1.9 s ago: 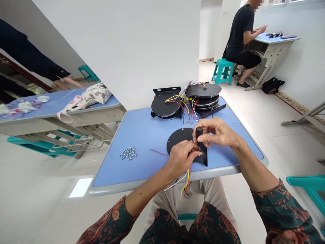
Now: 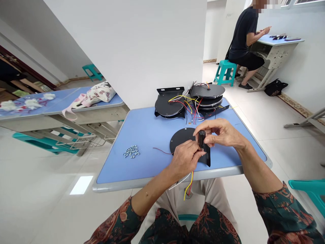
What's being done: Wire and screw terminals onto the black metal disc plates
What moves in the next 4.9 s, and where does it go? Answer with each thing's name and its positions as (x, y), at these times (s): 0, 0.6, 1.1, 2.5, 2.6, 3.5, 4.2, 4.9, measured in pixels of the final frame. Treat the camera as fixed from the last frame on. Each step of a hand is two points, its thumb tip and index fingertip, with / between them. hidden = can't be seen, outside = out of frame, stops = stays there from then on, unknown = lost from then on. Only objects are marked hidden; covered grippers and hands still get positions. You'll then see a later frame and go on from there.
right hand: (202, 143)/(195, 135) (200, 144)/(199, 137) (199, 147)/(196, 142) (197, 144)/(202, 142) (197, 143)/(202, 142) (200, 138)/(198, 137) (198, 140)/(200, 135) (202, 140)/(191, 134)

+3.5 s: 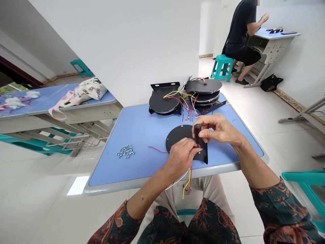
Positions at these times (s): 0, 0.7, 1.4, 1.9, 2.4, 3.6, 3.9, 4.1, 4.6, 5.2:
right hand: (196, 136)/(195, 134) (195, 137)/(196, 133) (198, 137)/(187, 131) (196, 140)/(194, 133) (196, 141)/(195, 137) (195, 142)/(195, 140) (195, 142)/(196, 140) (195, 142)/(196, 140) (196, 141)/(196, 140) (196, 144)/(197, 140)

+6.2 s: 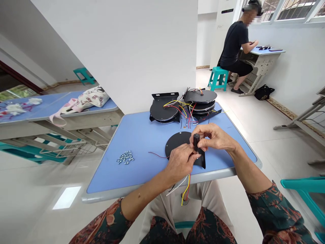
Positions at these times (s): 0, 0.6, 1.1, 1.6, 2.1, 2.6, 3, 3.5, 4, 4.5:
black-handled screwdriver: (197, 142) (194, 143) (197, 142) (201, 143) (203, 143) (204, 144) (200, 147) (201, 146) (201, 146) (216, 144)
right hand: (195, 147)/(193, 143) (195, 146)/(192, 140) (196, 141)/(194, 139) (198, 142)/(198, 144) (199, 143)/(206, 145) (203, 143)/(201, 145) (200, 147)/(198, 146) (199, 147)/(198, 144) (199, 148)/(200, 146) (224, 132)/(223, 134)

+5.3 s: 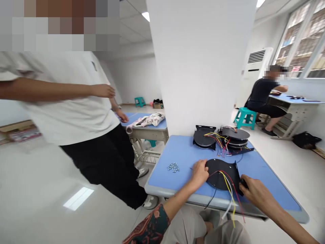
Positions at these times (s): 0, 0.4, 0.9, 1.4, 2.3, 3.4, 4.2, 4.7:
black-handled screwdriver: (244, 183) (231, 165) (221, 158) (222, 157) (218, 156) hidden hidden hidden
black disc plate with wires: (222, 174) (213, 171) (212, 172) (213, 172) (212, 169) stops
left hand: (205, 169)/(207, 160) (199, 182)/(198, 167) (199, 189)/(200, 174) (202, 191)/(202, 176) (205, 157)/(205, 162) (199, 150)/(198, 143) (198, 146)/(198, 142) (200, 141)/(200, 141)
right hand: (240, 183)/(240, 187) (229, 166)/(227, 167) (219, 158)/(217, 159) (218, 156)/(217, 157) (216, 155)/(215, 158) (202, 144)/(203, 142) (204, 144)/(205, 147) (204, 145)/(206, 148)

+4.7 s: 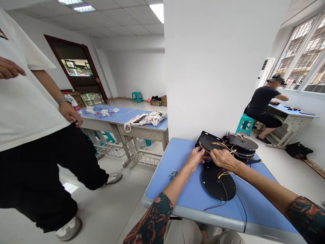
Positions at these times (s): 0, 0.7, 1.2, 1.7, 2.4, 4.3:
black disc plate with gold inner disc: (211, 143) (213, 139) (201, 135) (180, 138) (178, 142) hidden
left hand: (207, 149)/(207, 148) (213, 150)/(209, 146) (200, 151)/(195, 144) (177, 148)/(176, 145) (173, 145)/(171, 145) unknown
right hand: (212, 154)/(213, 157) (218, 149)/(216, 150) (216, 142)/(215, 144) (193, 142)/(193, 144) (188, 147)/(187, 148) (241, 182)/(238, 182)

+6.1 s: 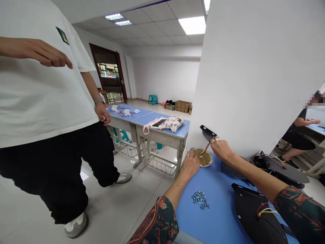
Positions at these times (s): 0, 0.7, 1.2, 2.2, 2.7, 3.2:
black disc plate with gold inner disc: (207, 141) (208, 148) (202, 157) stops
black disc plate with gold inner disc: (237, 168) (237, 168) (237, 168) (236, 163) (240, 158) (246, 152)
left hand: (198, 158)/(199, 153) (184, 155)/(185, 152) (192, 161)/(191, 154) (229, 162)/(225, 157) (240, 162)/(237, 159) (237, 161)/(234, 156)
right hand: (216, 145)/(214, 146) (219, 157)/(216, 154) (215, 169)/(210, 165) (239, 171)/(235, 172) (250, 167)/(247, 167) (271, 162)/(265, 164)

